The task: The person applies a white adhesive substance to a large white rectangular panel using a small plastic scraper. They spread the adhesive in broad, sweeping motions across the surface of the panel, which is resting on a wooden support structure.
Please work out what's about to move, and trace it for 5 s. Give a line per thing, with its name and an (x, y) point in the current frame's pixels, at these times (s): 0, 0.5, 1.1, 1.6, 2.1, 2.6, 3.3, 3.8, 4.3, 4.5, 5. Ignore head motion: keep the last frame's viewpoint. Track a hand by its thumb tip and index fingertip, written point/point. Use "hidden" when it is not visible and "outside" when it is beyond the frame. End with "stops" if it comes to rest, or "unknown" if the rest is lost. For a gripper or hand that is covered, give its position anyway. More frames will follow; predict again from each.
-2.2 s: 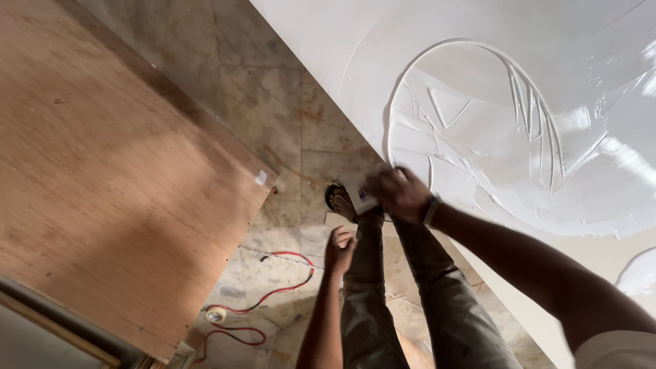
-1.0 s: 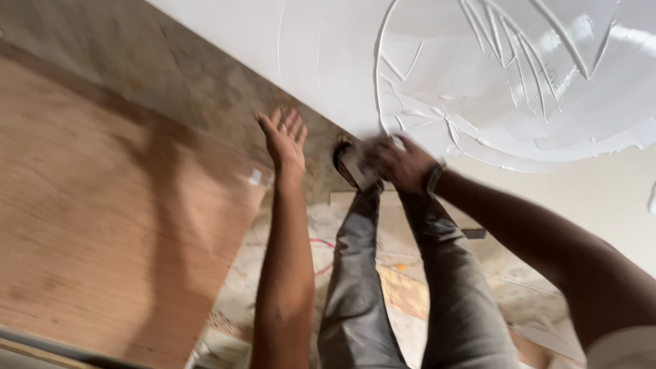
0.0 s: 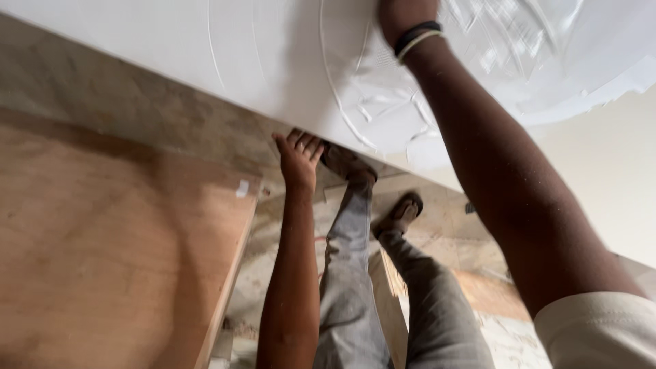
small plastic scraper: (450, 176) (436, 178) (636, 56) (382, 157) (496, 200) outside (497, 189) (651, 166) outside (426, 106) (517, 182)
left hand: (275, 140)/(303, 129) (295, 171)/(318, 160) (338, 152)/(353, 146) (331, 185)/(346, 178) (355, 168)/(365, 166) (346, 170)/(372, 162) (351, 189)/(373, 182) (398, 202)/(417, 195) (361, 212)/(381, 203) (350, 209)/(370, 200) (365, 211)/(385, 201)

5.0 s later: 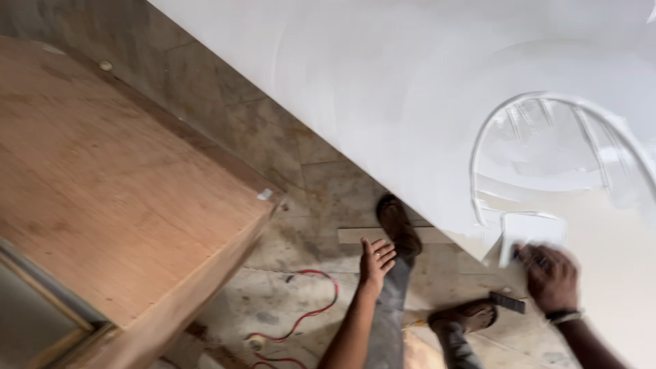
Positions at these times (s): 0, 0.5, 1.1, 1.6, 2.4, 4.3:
small plastic scraper: (515, 251) (636, 167) (495, 288) (518, 293) (556, 302) hidden
left hand: (363, 241)/(386, 241) (393, 236)/(415, 237) (364, 234)/(384, 238) (385, 241)/(404, 241) (392, 275)/(413, 276) (383, 279)/(405, 276)
right hand: (534, 271)/(522, 249) (627, 185)/(618, 169) (514, 288)/(492, 274) (504, 181)/(487, 171) (580, 316)/(564, 292) (464, 147)/(452, 143)

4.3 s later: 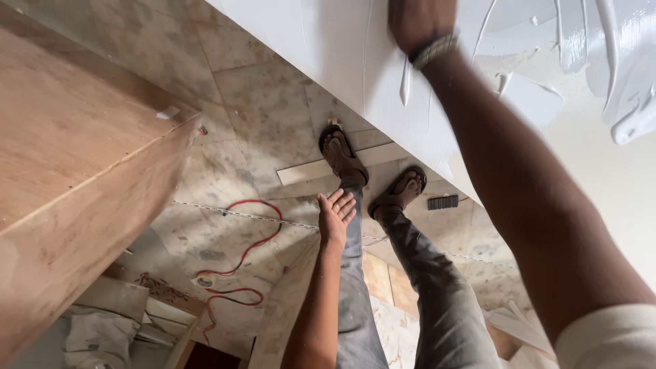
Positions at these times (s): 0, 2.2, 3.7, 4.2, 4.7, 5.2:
small plastic scraper: hidden hidden hidden (506, 212) outside outside
left hand: (318, 194)/(342, 189) (345, 139)/(375, 132) (331, 183)/(356, 176) (381, 210)/(400, 199) (390, 181)/(411, 176) (332, 189)/(355, 180)
right hand: (400, 13)/(386, 10) (533, 3)/outside outside (532, 222)/(511, 211) outside unknown

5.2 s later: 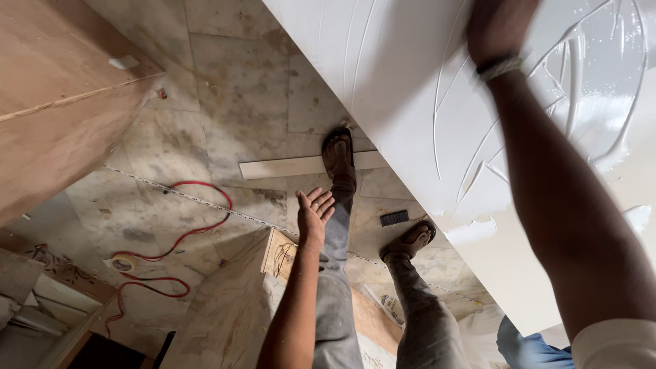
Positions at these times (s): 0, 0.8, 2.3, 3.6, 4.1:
small plastic scraper: (614, 205) (533, 254) (487, 279) (452, 230) (485, 283)
left hand: (298, 193)/(322, 188) (382, 237)/(400, 231) (363, 235)/(377, 229) (329, 223)/(351, 215) (376, 248)/(392, 241)

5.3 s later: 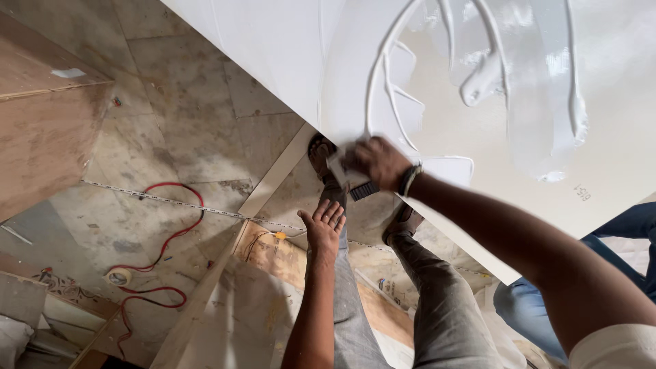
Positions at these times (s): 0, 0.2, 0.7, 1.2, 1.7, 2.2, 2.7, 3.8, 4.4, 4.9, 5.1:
small plastic scraper: (345, 164) (385, 170) (571, 131) (498, 167) (429, 200) (396, 202) (362, 204) (366, 194) (597, 128) (364, 129) (414, 234)
left hand: (299, 213)/(329, 201) (317, 227)/(344, 216) (349, 228)/(372, 220) (311, 220)/(335, 212) (321, 246)/(337, 239) (387, 244)/(403, 239) (360, 251)/(377, 244) (372, 267)/(388, 258) (368, 260)/(383, 254) (371, 271)/(386, 262) (367, 280)/(382, 271)
right hand: (362, 162)/(344, 153) (404, 184)/(385, 175) (564, 138)/(560, 143) unknown

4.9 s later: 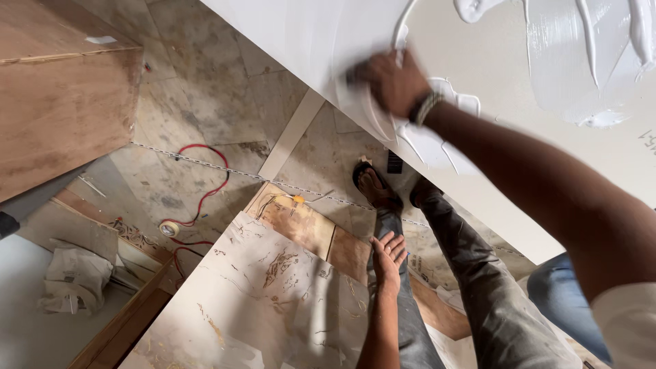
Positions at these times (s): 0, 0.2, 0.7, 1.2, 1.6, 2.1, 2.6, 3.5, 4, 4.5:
small plastic scraper: (354, 77) (416, 200) (645, 135) (400, 30) (466, 217) (492, 203) (585, 293) outside hidden hidden
left hand: (371, 239)/(393, 233) (367, 248)/(389, 241) (372, 236)/(392, 231) (354, 205)/(378, 194) (356, 241)/(377, 230) (351, 245)/(377, 229) (375, 308)/(402, 284) outside/(436, 333) (458, 354)/(477, 311) outside/(546, 324)
right hand: (383, 86)/(365, 77) (441, 210)/(418, 208) (626, 155)/(613, 141) (430, 44)/(440, 54) (489, 220)/(460, 216) (522, 216)/(514, 193) (592, 319)/(590, 284) outside unknown

